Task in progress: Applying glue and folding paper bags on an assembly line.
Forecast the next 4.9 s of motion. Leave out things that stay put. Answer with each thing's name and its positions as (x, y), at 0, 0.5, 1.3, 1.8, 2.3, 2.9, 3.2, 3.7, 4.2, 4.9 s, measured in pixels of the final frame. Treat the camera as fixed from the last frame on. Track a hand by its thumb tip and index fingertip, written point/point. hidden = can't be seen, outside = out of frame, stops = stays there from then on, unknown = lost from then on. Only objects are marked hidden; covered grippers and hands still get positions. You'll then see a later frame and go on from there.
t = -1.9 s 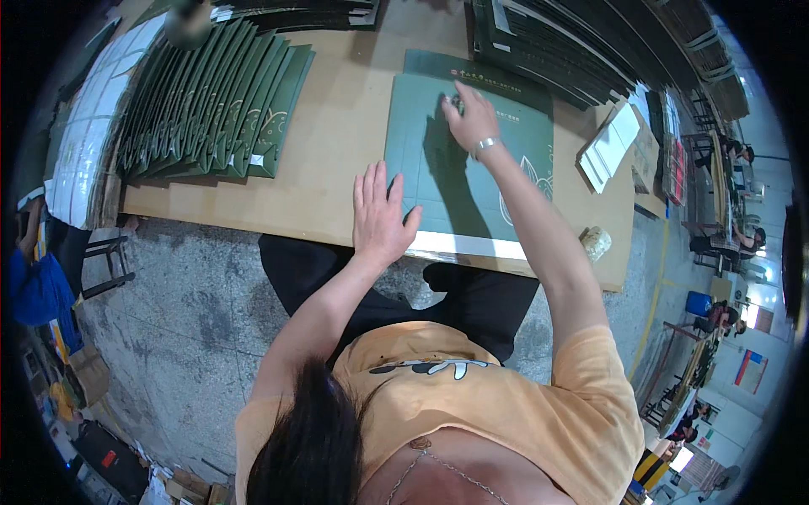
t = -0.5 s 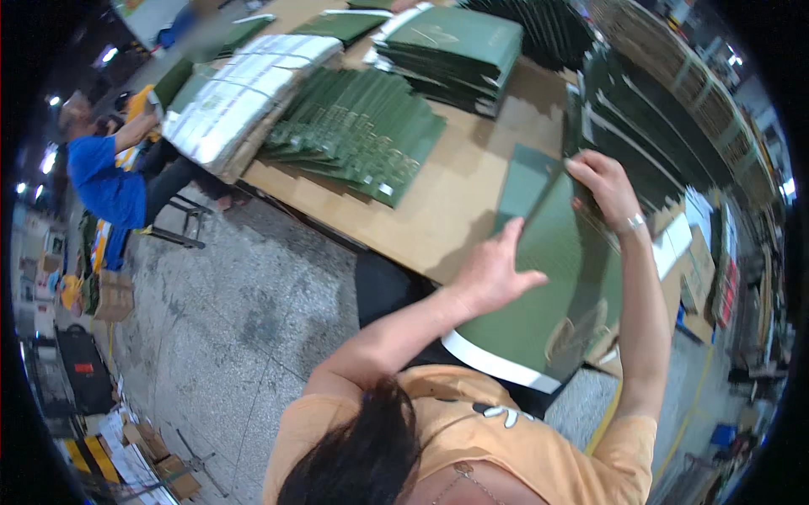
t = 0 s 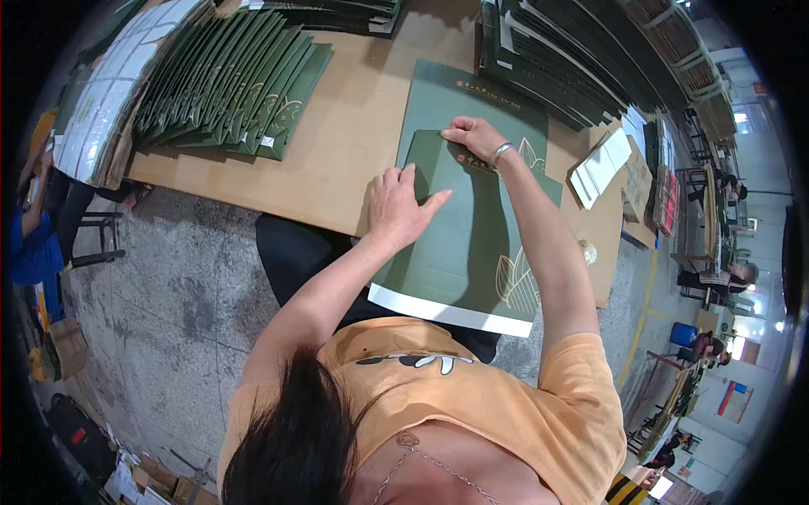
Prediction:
green paper bag: (465, 230) (471, 243) (470, 254) (477, 241) (468, 222) (459, 219) (461, 215) (460, 218) (458, 208) (467, 208)
left hand: (444, 198)/(414, 170) (438, 183)/(421, 171) (397, 269)/(381, 285) (449, 204)/(444, 170) (443, 190)/(425, 156) (440, 166)/(430, 137) (448, 172)/(442, 139) (448, 165)/(440, 133) (383, 257)/(408, 246) (387, 249)/(402, 221)
right hand: (440, 133)/(446, 141) (434, 131)/(443, 141) (431, 144)/(452, 125) (450, 130)/(458, 118) (523, 156)/(532, 165) (506, 222)/(532, 206) (495, 167)/(524, 154) (483, 253)/(505, 228) (508, 255)/(513, 239) (516, 283)/(516, 258)

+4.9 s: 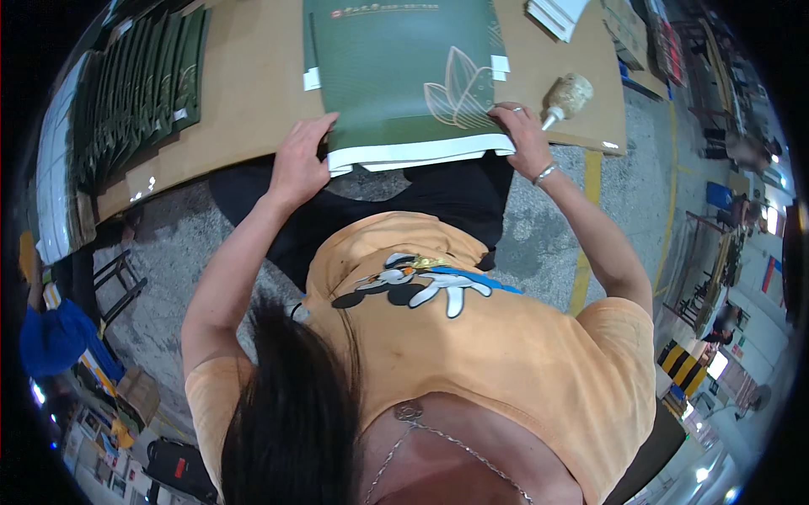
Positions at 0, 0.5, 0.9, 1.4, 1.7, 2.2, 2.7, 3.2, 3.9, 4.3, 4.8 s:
green paper bag: (407, 73) (404, 67) (412, 41) (393, 46) (384, 41) (383, 48) (393, 50) (398, 42) (419, 47) (418, 51) (425, 58)
left hand: (334, 149)/(335, 114) (335, 147)/(331, 110) (348, 101)/(350, 65) (384, 107)/(360, 67) (421, 98)/(410, 63) (361, 99)/(340, 56) (365, 91)/(345, 50) (315, 125)/(325, 122) (346, 99)/(333, 118) (343, 97)/(328, 105) (341, 90)/(333, 89)
right hand: (505, 141)/(493, 112) (496, 130)/(493, 112) (477, 89)/(497, 44) (423, 96)/(434, 61) (420, 94)/(430, 59) (426, 97)/(434, 61) (431, 97)/(438, 59) (453, 93)/(465, 91) (494, 100)/(511, 110) (500, 115)/(511, 123) (496, 110)/(508, 114)

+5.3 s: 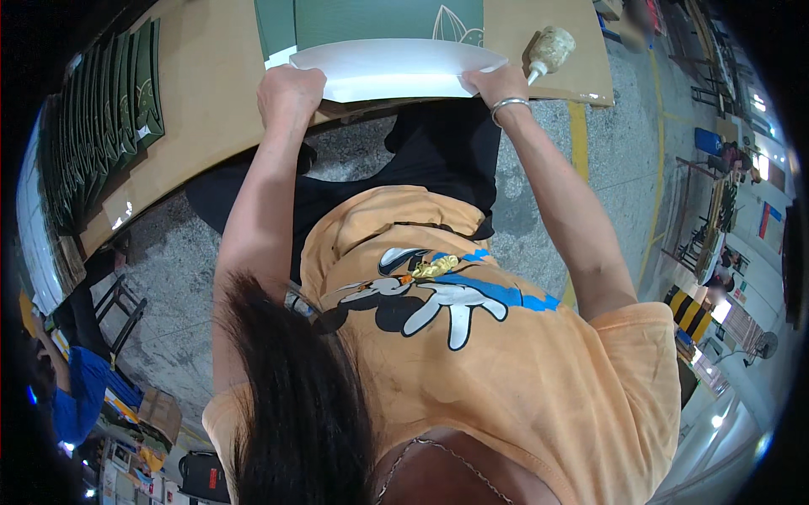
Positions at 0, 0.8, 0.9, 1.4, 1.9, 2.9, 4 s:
left hand: (305, 79)/(298, 78) (305, 69)/(300, 69) (306, 71)/(301, 70) (322, 61)/(292, 47) (322, 59)/(285, 37) (291, 78)/(290, 85) (311, 62)/(284, 42)
right hand: (468, 77)/(485, 77) (475, 70)/(486, 70) (474, 65)/(484, 67) (472, 74)/(490, 68) (490, 73)/(509, 65) (474, 80)/(477, 87) (473, 75)/(475, 89)

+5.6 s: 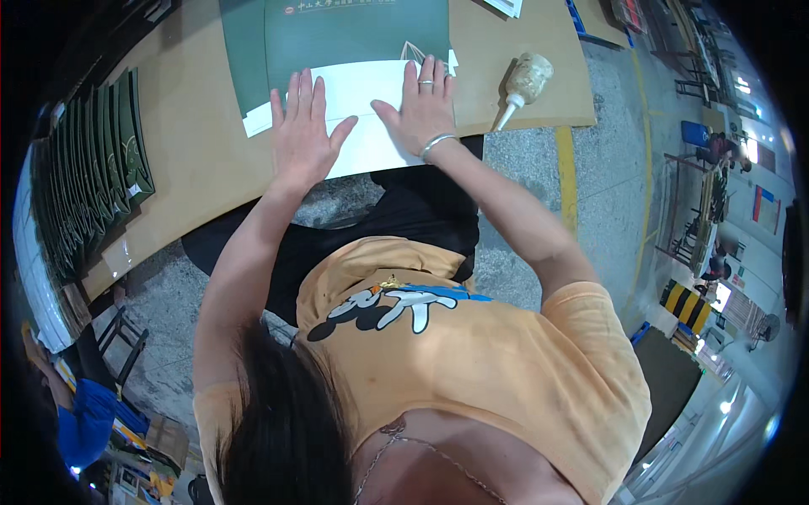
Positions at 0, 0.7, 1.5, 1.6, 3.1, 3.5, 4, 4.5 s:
green paper bag: (360, 69) (356, 71) (360, 80) (360, 81) (351, 70) (350, 57) (351, 56) (338, 74)
plastic glue bottle: (526, 82) (526, 82) (526, 82) (526, 82) (526, 82) (526, 82) (523, 77) (338, 40)
left hand: (349, 118)/(317, 77) (303, 115)/(299, 80) (312, 149)/(307, 123) (318, 155)/(311, 123) (308, 138)/(298, 128) (304, 131)/(289, 113) (288, 126)/(278, 93) (291, 126)/(290, 95)
right hand: (373, 102)/(413, 61) (425, 96)/(422, 72) (436, 129)/(425, 97) (430, 126)/(423, 94) (430, 115)/(437, 99) (416, 99)/(453, 72) (512, 60)/(519, 82) (340, 64)/(358, 25)

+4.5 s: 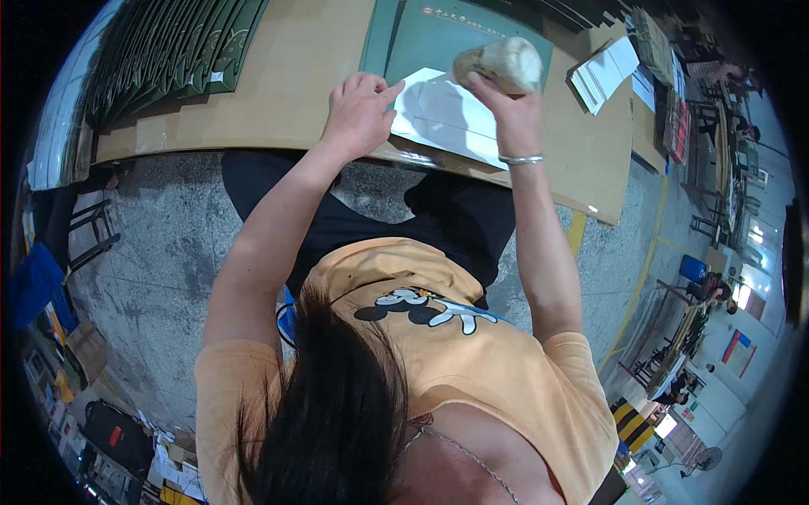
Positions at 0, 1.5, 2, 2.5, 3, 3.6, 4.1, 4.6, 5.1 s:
plastic glue bottle: (501, 67) (441, 93) (460, 116) (486, 130) (522, 148) (550, 163) (567, 165) (563, 165) (587, 171)
left hand: (386, 110)/(400, 85) (378, 124)/(397, 95) (377, 123)/(398, 94) (376, 121)/(396, 92) stops
right hand: (471, 83)/(494, 62) (425, 109)/(440, 86) (443, 128)/(455, 107) (470, 139)/(478, 122) (505, 153)/(513, 137) (533, 164)/(544, 152) (554, 163)/(563, 153) (551, 164)/(562, 154) (588, 165)/(588, 153)

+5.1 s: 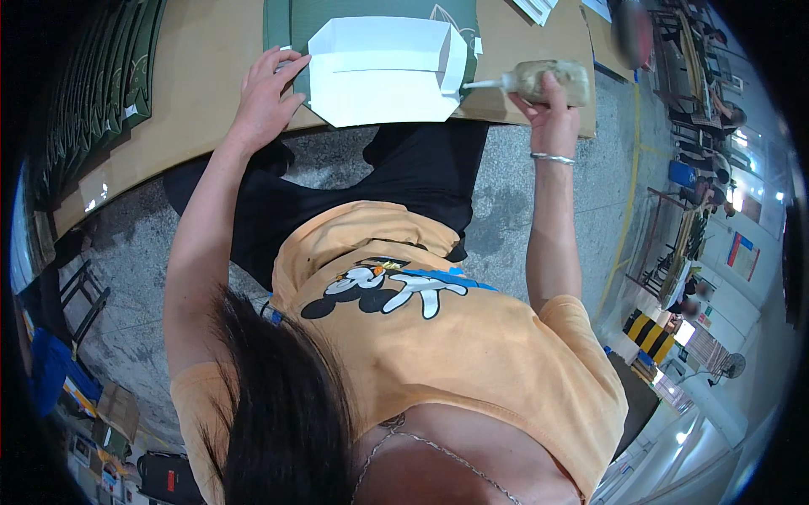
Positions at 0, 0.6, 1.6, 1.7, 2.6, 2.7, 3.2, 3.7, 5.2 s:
green paper bag: (382, 44) (384, 39) (384, 38) (382, 42) (382, 47) (381, 46) (383, 47) (382, 31) (157, 30)
plastic glue bottle: (545, 83) (533, 28) (568, 74) (558, 84) stops
left hand: (296, 93)/(307, 56) (297, 97)/(307, 59) (295, 93)/(296, 41) (292, 93)/(295, 39) (291, 89)/(303, 49) (290, 88)/(302, 51) (308, 127)/(320, 77) (341, 75)/(331, 55) (150, 60)/(149, 46)
right hand: (545, 77)/(543, 66) (523, 23)/(528, 16) (581, 59)/(563, 68) (571, 64)/(555, 79) (468, 59)/(464, 44) (463, 59)/(460, 50) (466, 111)/(450, 74) (435, 81)/(446, 60) (174, 57)/(198, 10)

